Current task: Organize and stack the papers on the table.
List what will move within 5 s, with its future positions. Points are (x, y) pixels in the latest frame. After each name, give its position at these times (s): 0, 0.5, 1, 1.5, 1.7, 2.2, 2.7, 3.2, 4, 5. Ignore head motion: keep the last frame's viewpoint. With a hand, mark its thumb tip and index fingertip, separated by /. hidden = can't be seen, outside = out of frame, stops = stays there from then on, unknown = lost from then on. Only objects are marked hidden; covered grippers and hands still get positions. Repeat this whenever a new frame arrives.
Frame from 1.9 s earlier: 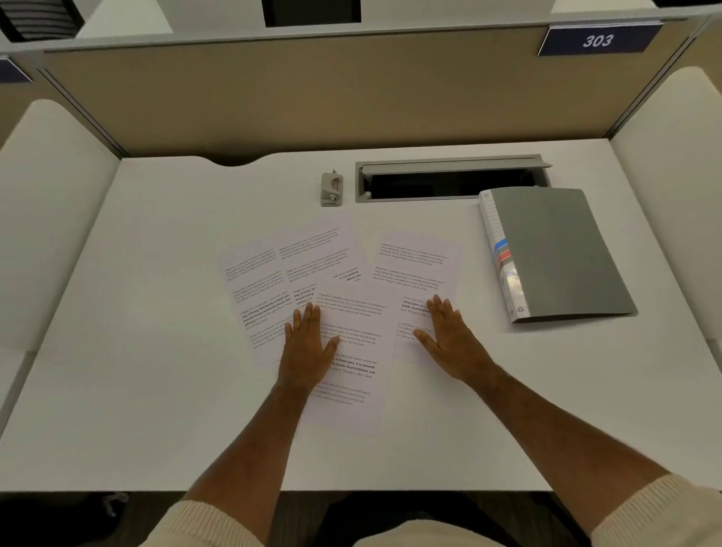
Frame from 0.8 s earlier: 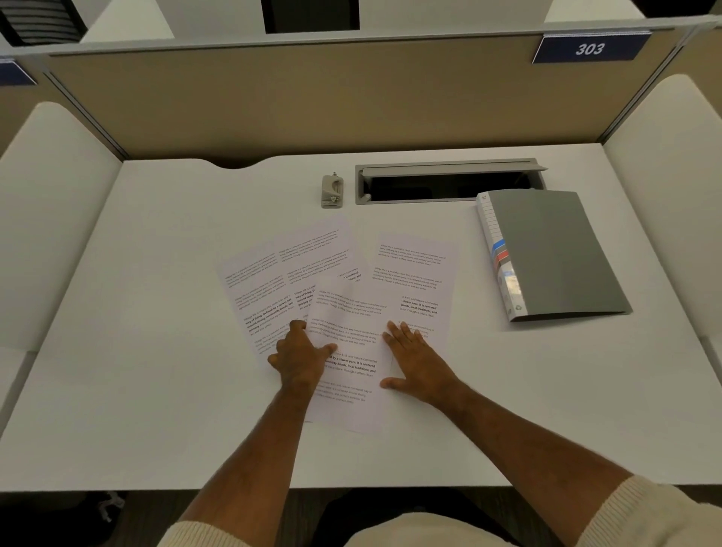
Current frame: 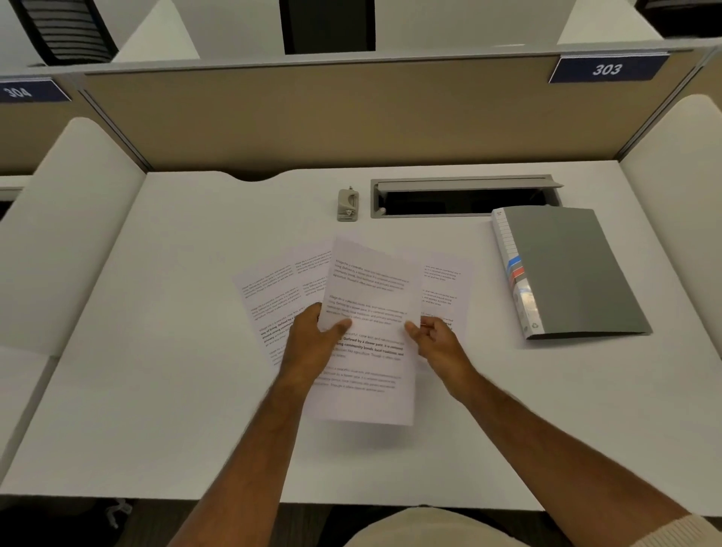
printed paper sheet: (368, 333) (376, 324) (375, 321) (378, 321) (379, 321) (377, 327) (383, 335) (397, 320) (431, 260) hidden
printed paper sheet: (272, 308) (272, 308) (279, 314) (282, 318) (276, 318) (252, 305) (299, 303) (334, 321) (363, 281) (401, 287)
left hand: (348, 318)/(339, 309) (318, 310)/(313, 315) (290, 319)/(246, 335) (289, 319)/(252, 333) (280, 322)/(253, 327) (241, 308)/(228, 303) (272, 292)/(256, 276) (301, 320)/(286, 309) (338, 305)/(330, 283) (337, 304)/(329, 294)
right hand: (407, 323)/(412, 320) (398, 309)/(401, 297) (392, 304)/(394, 294) (396, 304)/(398, 294) (396, 304)/(399, 295) (396, 307)/(401, 297) (394, 311)/(397, 300) (387, 292)/(390, 280) (399, 279)/(407, 261) (416, 290)/(425, 274)

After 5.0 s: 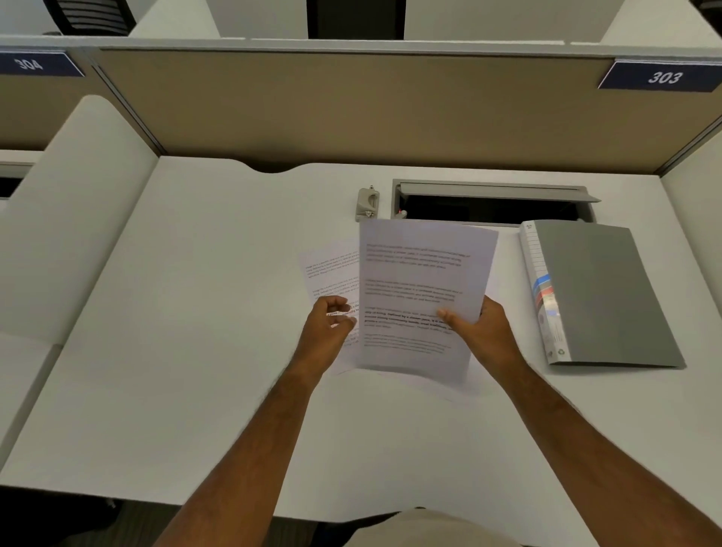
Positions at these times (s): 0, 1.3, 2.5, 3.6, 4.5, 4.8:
printed paper sheet: (421, 300) (436, 311) (437, 327) hidden hidden hidden
printed paper sheet: (336, 284) (350, 300) (335, 310) (379, 359) (329, 324) (331, 316)
left hand: (354, 316)/(345, 304) (348, 305)/(309, 304) (322, 313)/(303, 300) (347, 365)/(334, 348) (290, 338)/(282, 315) (294, 330)/(288, 310)
right hand: (441, 310)/(451, 292) (454, 310)/(465, 300) (456, 325)/(464, 312) (409, 355)/(406, 339) (358, 326)/(357, 308) (362, 321)/(359, 305)

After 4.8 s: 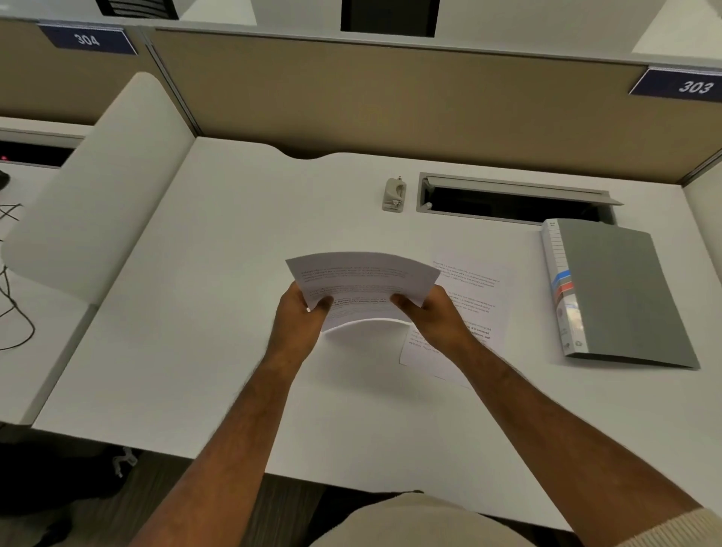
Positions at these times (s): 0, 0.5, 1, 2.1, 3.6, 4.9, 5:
printed paper sheet: (363, 289) (368, 295) (396, 288) (537, 301) (499, 329) (506, 322) (507, 319)
printed paper sheet: (466, 309) (466, 309) (466, 309) (458, 309) (406, 315) (447, 296) (452, 297)
left hand: (328, 298)/(324, 279) (336, 308)/(327, 285) (364, 295)/(355, 280) (435, 321)/(421, 299) (388, 325)/(352, 305) (411, 302)/(394, 282) (415, 305)/(397, 285)
right hand: (394, 294)/(392, 279) (395, 310)/(393, 292) (425, 301)/(428, 285) (559, 325)/(567, 306) (523, 343)/(530, 327) (510, 331)/(516, 312) (508, 330)/(512, 310)

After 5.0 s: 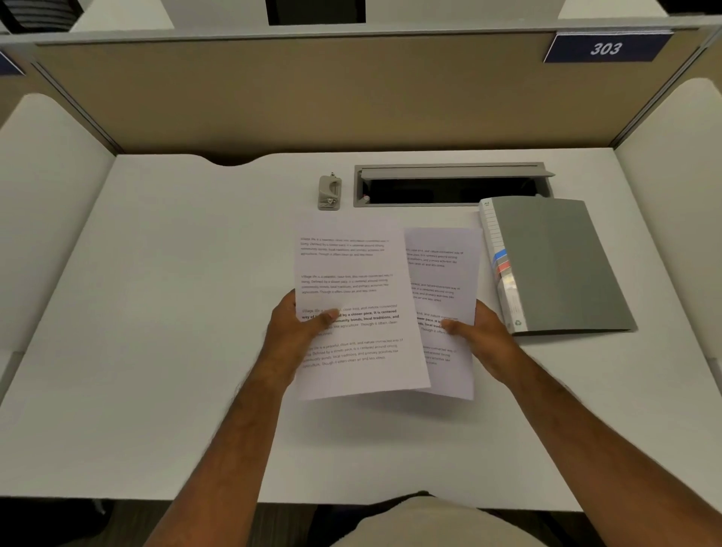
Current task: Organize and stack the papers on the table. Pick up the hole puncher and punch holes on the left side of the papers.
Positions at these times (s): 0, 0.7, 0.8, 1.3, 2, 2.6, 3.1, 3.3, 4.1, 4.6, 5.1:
printed paper sheet: (357, 305) (369, 319) (369, 311) (368, 294) (377, 286) (376, 287) (376, 279) (374, 271) (388, 265) (392, 263) (391, 258)
left hand: (338, 312)/(322, 292) (354, 331)/(337, 301) (352, 328)/(334, 300) (338, 297)/(334, 276) (342, 298)/(339, 275) (341, 294)/(341, 275) (344, 297)/(341, 280) (344, 289)/(340, 275) (342, 261)/(336, 257) (327, 203)/(317, 202) (324, 181)/(318, 184)
right hand: (441, 322)/(446, 300) (418, 307)/(411, 293) (409, 311)/(410, 288) (401, 294)/(400, 277) (408, 290)/(411, 270) (409, 284)/(411, 268) (405, 288)/(406, 271) (404, 281)/(407, 265) (413, 267)/(418, 258) (415, 263)/(421, 258) (415, 257)/(421, 251)

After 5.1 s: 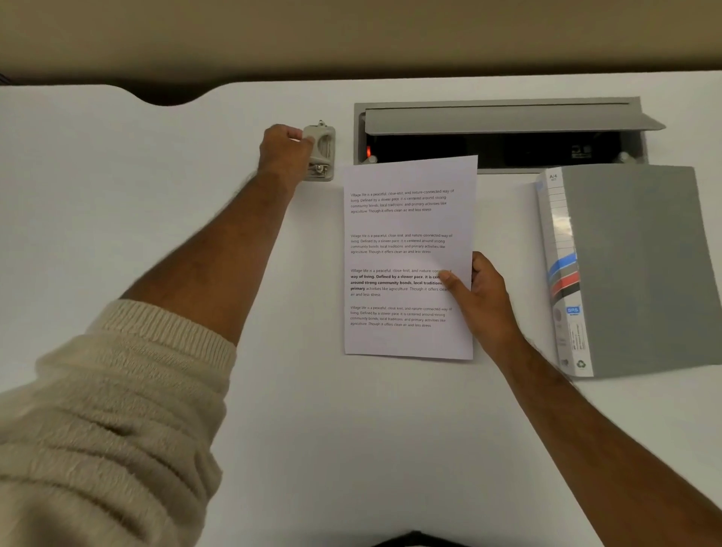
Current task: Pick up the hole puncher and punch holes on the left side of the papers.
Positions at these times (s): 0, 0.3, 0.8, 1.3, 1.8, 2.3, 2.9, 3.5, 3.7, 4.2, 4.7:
printed paper sheet: (408, 261) (410, 262) (413, 289) (413, 356) (412, 379) (402, 378) (394, 374) (392, 370) stops
small grey hole puncher: (319, 152) (314, 162) (311, 232) (314, 335) (325, 371) (327, 373) (328, 366) (328, 364) stops
left hand: (310, 137)/(301, 138) (305, 147)/(301, 147) (298, 229)/(294, 222) (302, 334)/(298, 327) (312, 372)/(309, 367) (317, 373)/(313, 367) (319, 365)/(315, 359) (319, 359)/(313, 354) (314, 342)/(306, 343) (314, 314)/(312, 316) (309, 325)/(313, 316)
right hand: (445, 268)/(453, 256) (447, 270)/(454, 258) (452, 301)/(460, 286) (452, 366)/(459, 350) (450, 389)/(456, 373) (440, 387)/(446, 373) (431, 384)/(438, 366) (431, 381)/(436, 364) stops

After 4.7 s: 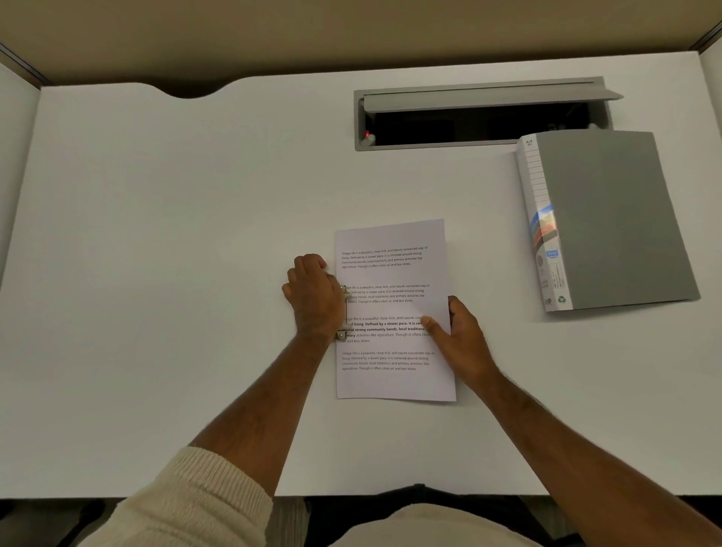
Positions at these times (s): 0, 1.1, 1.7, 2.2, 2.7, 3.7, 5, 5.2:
printed paper sheet: (394, 310) (393, 310) (392, 310) (392, 310) (392, 312) (398, 312) (404, 289) (404, 289)
small grey hole puncher: (337, 311) (337, 312) (336, 312) (336, 312) (336, 312) (335, 313) (324, 176) (325, 145)
left hand: (319, 278)/(323, 271) (315, 267)/(319, 264) (314, 268)/(319, 264) (313, 270)/(319, 264) (315, 269)/(321, 265) (330, 305)/(332, 310) (315, 167)/(320, 171) (317, 136)/(321, 141)
right hand: (426, 316)/(432, 303) (423, 316)/(430, 303) (423, 318)/(430, 309) (423, 317)/(430, 309) (423, 318)/(428, 303) (429, 316)/(433, 302) (434, 290)/(439, 279) (434, 290)/(439, 279)

